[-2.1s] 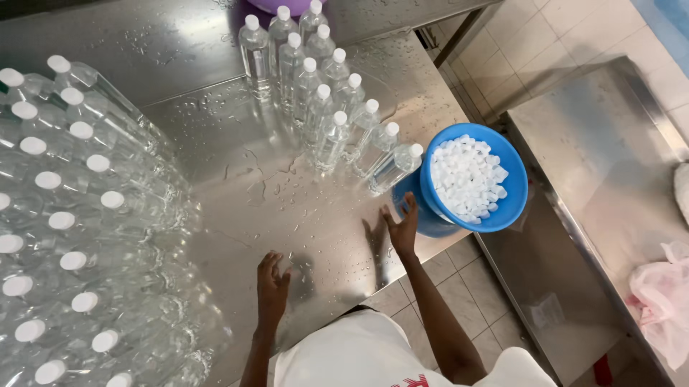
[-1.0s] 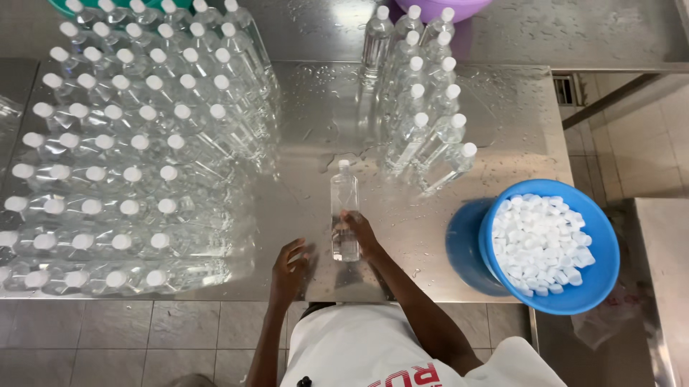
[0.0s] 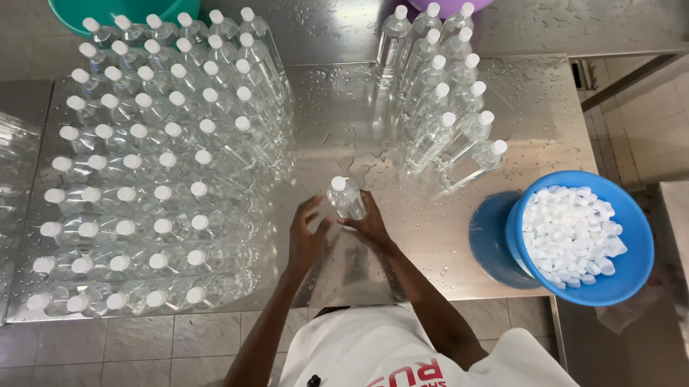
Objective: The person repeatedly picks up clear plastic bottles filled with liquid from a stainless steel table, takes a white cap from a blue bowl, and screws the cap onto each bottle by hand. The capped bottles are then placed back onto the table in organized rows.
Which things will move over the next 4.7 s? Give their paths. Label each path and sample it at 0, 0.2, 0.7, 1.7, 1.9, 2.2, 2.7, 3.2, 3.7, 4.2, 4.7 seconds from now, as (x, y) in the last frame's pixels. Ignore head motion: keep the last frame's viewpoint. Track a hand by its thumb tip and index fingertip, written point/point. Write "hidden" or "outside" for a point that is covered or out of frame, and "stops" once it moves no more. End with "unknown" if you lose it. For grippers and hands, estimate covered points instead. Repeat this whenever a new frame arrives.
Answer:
clear bottle with white cap: (347, 201) (347, 206) (357, 213) (358, 217) (358, 214) (355, 216) (364, 218) (372, 235) (374, 234) (373, 232) (362, 239)
left hand: (332, 214)/(321, 197) (361, 211)/(341, 189) (368, 220)/(357, 185) (361, 212)/(366, 194) (361, 233)/(360, 182) (367, 242)/(360, 179) (379, 237)/(373, 195) (379, 270)/(374, 210) (376, 261)/(383, 213) (398, 229)/(371, 215) (386, 238)/(354, 223)
right hand: (333, 224)/(352, 194) (342, 228)/(354, 196) (343, 228)/(359, 203) (362, 213)/(357, 200) (355, 239)/(360, 195) (366, 226)/(355, 210) (368, 218)/(363, 210) (384, 245)/(384, 235) (380, 243)/(391, 225) (379, 224)/(400, 227) (370, 240)/(393, 243)

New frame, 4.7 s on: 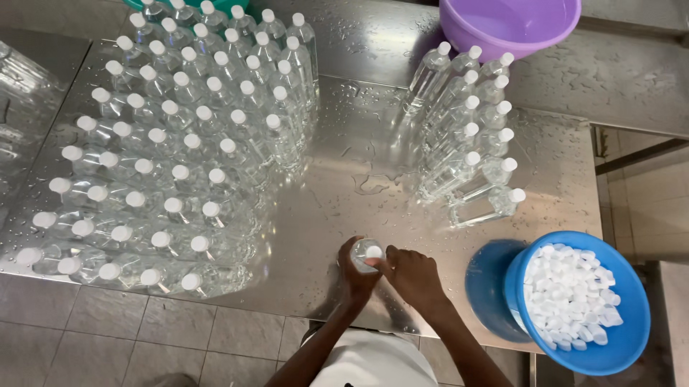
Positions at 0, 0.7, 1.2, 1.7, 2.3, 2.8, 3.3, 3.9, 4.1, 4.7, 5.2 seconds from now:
clear bottle with white cap: (364, 257) (300, 203) (282, 180) (276, 175) stops
clear bottle with white cap: (486, 206) (486, 206) (486, 206) (486, 206) (486, 206) (486, 206) (483, 208) (388, 250) (375, 253) (374, 235) (365, 235)
left hand: (386, 261)/(357, 239) (325, 225)/(276, 200) (309, 250)/(283, 232) (307, 247)/(295, 230) (325, 262)/(321, 250) unknown
right hand: (372, 260)/(393, 267) (296, 216)/(314, 189) (278, 195)/(293, 175) (270, 189)/(292, 172) (288, 189)/(308, 172) (459, 234)/(493, 234) (458, 206)/(491, 201) (381, 249)/(381, 244) (368, 245)/(360, 245) (357, 243)/(376, 223) (344, 244)/(375, 226)

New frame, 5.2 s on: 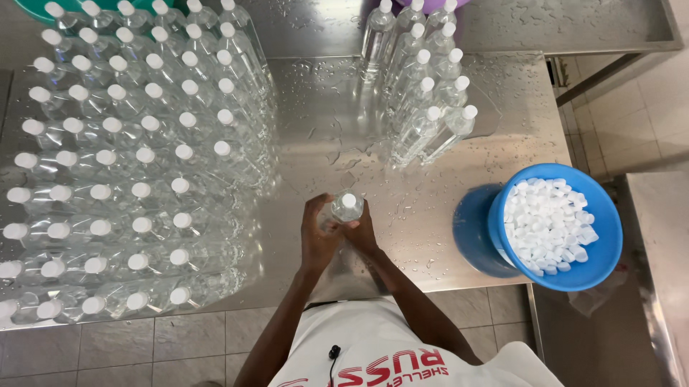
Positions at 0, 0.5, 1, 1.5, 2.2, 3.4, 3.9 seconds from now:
clear bottle with white cap: (342, 211) (350, 209) (350, 210) (346, 213) (348, 213) (351, 210) (355, 226)
left hand: (357, 223)/(331, 198) (353, 208)/(356, 186) (353, 207)/(350, 185) (339, 201)/(348, 189) (355, 211)/(352, 195) (376, 222)/(352, 191) (367, 250)/(362, 199)
right hand: (326, 224)/(353, 200) (325, 224)/(345, 196) (326, 225)/(345, 198) (331, 235)/(344, 201) (328, 232)/(341, 201) (354, 209)/(350, 201) (362, 228)/(352, 218)

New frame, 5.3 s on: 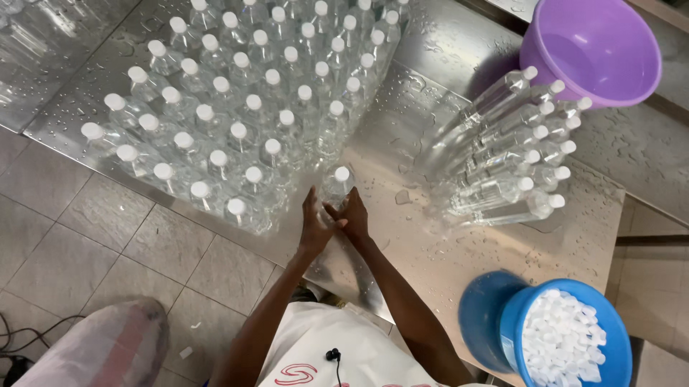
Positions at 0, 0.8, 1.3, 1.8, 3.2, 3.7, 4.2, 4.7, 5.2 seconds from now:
clear bottle with white cap: (335, 191) (317, 158) (321, 156) stops
clear bottle with white cap: (487, 197) (487, 197) (487, 197) (487, 197) (475, 195) (427, 223) (417, 226) (405, 218) (408, 227)
left hand: (347, 221)/(313, 186) (324, 238)/(318, 221) (318, 233)/(317, 222) (327, 239)/(326, 225) (359, 267)/(361, 254) (355, 265)/(355, 249) (354, 261)/(352, 246) (411, 246)/(397, 196) (403, 255)/(412, 201)
right hand: (324, 203)/(348, 190) (302, 173)/(330, 159) (311, 173)/(328, 164) (310, 170)/(329, 157) (452, 191)/(485, 202) (427, 222)/(415, 223) (410, 223)/(406, 231) (383, 227)/(408, 215) (396, 253)/(421, 218)

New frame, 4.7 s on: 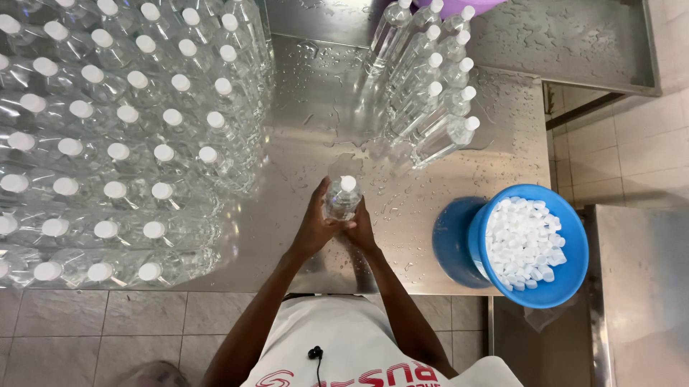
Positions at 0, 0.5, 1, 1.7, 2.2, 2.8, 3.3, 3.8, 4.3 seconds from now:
clear bottle with white cap: (341, 201) (346, 210) (351, 212) (351, 240) (368, 252) (377, 247) (373, 232) (372, 228) (382, 229)
left hand: (356, 226)/(325, 182) (353, 238)/(340, 182) (361, 235)/(361, 191) (358, 265)/(359, 204) (377, 281)/(359, 217) (390, 263)/(369, 219) (383, 259)/(375, 205) (377, 260)/(380, 211) (407, 239)/(389, 211)
right hand: (326, 216)/(347, 193) (348, 236)/(358, 193) (357, 211)/(352, 199) (354, 238)/(348, 226) (372, 250)/(374, 239) (377, 236)/(381, 231) (376, 238)/(380, 213) (375, 236)/(380, 213) (395, 219)/(413, 226)

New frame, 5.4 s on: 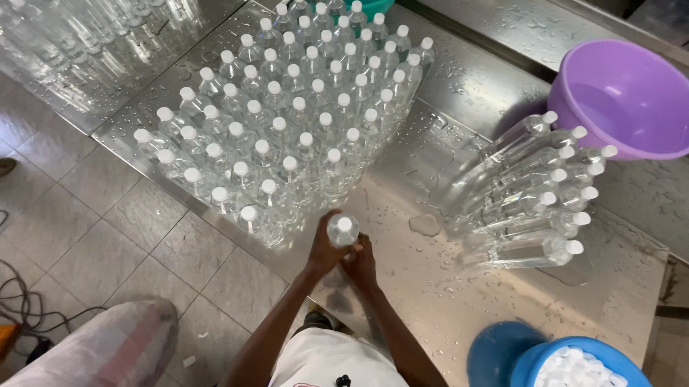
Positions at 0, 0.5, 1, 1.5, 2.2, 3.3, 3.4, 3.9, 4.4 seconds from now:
clear bottle with white cap: (342, 232) (319, 204) (317, 200) stops
clear bottle with white cap: (508, 211) (508, 211) (508, 211) (508, 211) (508, 211) (423, 249) (421, 249) (422, 251) (415, 259)
left hand: (362, 251)/(335, 212) (326, 237)/(307, 212) (325, 236)/(305, 211) (325, 236)/(304, 210) (345, 255)/(341, 238) (357, 270)/(352, 254) (353, 272)/(350, 258) (387, 268)/(381, 251) (423, 281)/(420, 237)
right hand: (341, 255)/(356, 232) (311, 223)/(336, 204) (313, 219)/(334, 203) (313, 218)/(337, 203) (486, 214)/(521, 230) (424, 251)/(410, 244) (421, 251)/(410, 245) (404, 257)/(418, 249) (409, 265)/(425, 258)

